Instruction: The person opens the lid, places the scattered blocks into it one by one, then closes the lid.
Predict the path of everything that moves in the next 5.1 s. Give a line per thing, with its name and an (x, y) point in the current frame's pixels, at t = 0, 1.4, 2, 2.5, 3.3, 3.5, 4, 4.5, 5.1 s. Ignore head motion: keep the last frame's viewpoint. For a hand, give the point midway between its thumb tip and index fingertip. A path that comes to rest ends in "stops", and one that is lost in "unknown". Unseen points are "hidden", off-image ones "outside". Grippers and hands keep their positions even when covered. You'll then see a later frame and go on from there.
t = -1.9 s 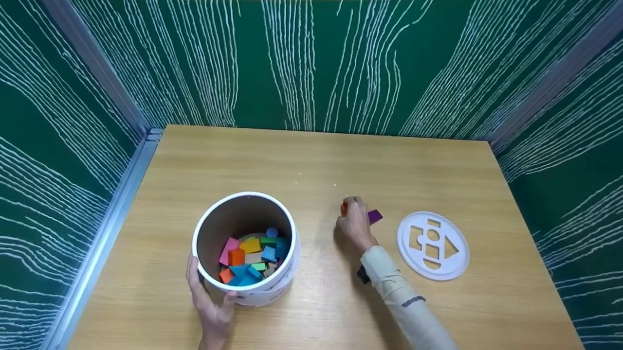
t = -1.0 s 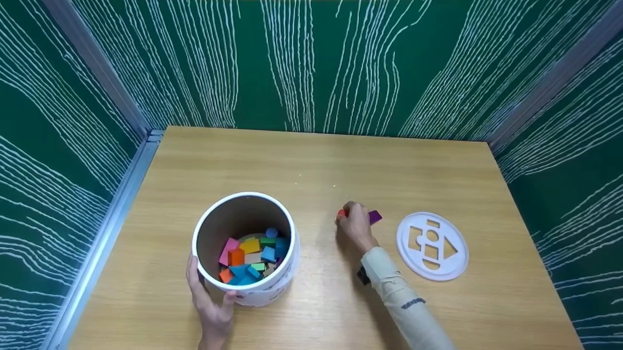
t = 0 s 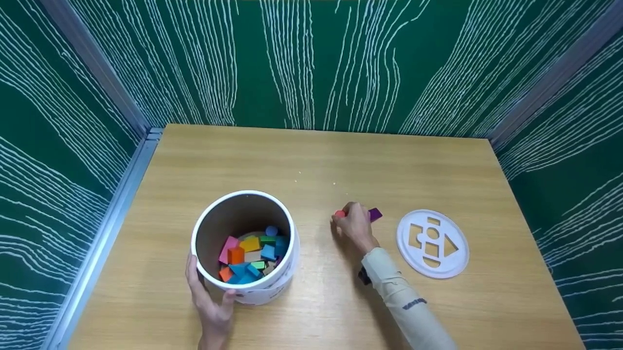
red cylinder block: (340, 214) (340, 213) (338, 213) (332, 212) (316, 217) (308, 220) (287, 226) (276, 228) (270, 231)
right hand: (350, 213) (349, 212) (346, 212) (340, 211) (320, 217) (313, 220) (292, 228) (281, 230) (276, 233)

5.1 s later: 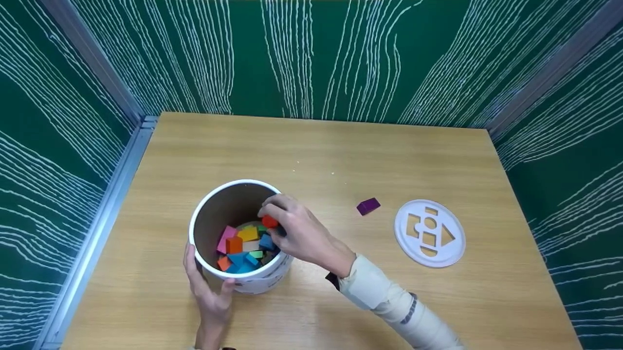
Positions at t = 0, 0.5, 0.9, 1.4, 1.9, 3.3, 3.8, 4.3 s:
red cylinder block: (270, 221) (268, 224) (257, 220) stops
right hand: (276, 223) (277, 223) (280, 220) (293, 215) (309, 209) (351, 205) (368, 204) (373, 203)

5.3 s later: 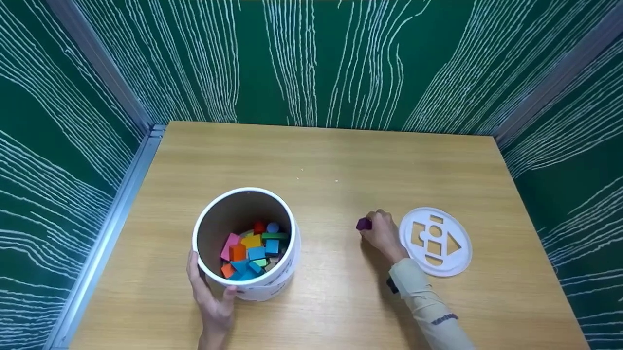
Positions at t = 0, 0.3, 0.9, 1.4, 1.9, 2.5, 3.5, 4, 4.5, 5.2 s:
purple rectangular block: (364, 225) (364, 223) (363, 219) (359, 213) (348, 211) (331, 215) (285, 225) (272, 231) (267, 234) (247, 257)
right hand: (376, 224) (376, 223) (371, 217) (367, 210) (355, 207) (336, 211) (292, 225) (282, 229) (279, 235) (279, 234)

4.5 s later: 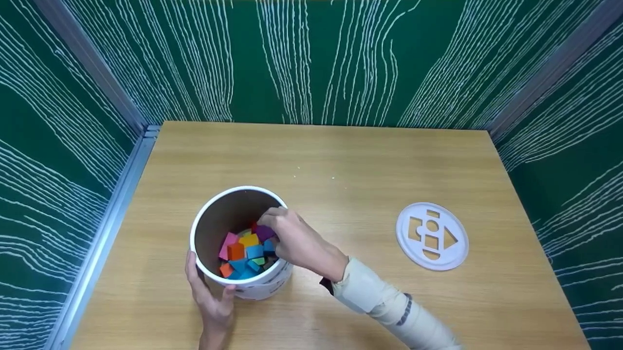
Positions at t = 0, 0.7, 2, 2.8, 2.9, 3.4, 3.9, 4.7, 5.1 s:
purple rectangular block: (265, 232) (245, 256) stops
white shape-sorter lid: (432, 236) (432, 236) (432, 236) (432, 236) (436, 241) (432, 238) (424, 241) (416, 225) (395, 199)
right hand: (277, 233) (277, 232) (367, 228) (452, 257) (457, 261) (466, 265) (467, 262) (445, 236) (410, 222)

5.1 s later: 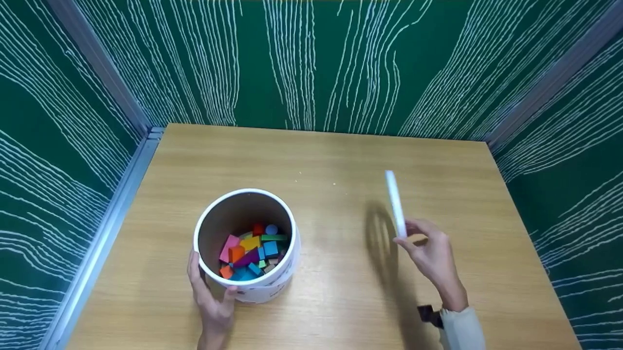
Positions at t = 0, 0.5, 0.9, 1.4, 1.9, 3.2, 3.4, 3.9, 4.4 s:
white shape-sorter lid: (396, 206) (356, 193) (308, 197) (260, 220) (245, 235) (245, 236) (245, 236) (245, 236) hidden
right hand: (410, 229) (371, 223) (329, 233) (296, 251) (289, 263) (309, 225) (316, 222) (268, 226) unknown

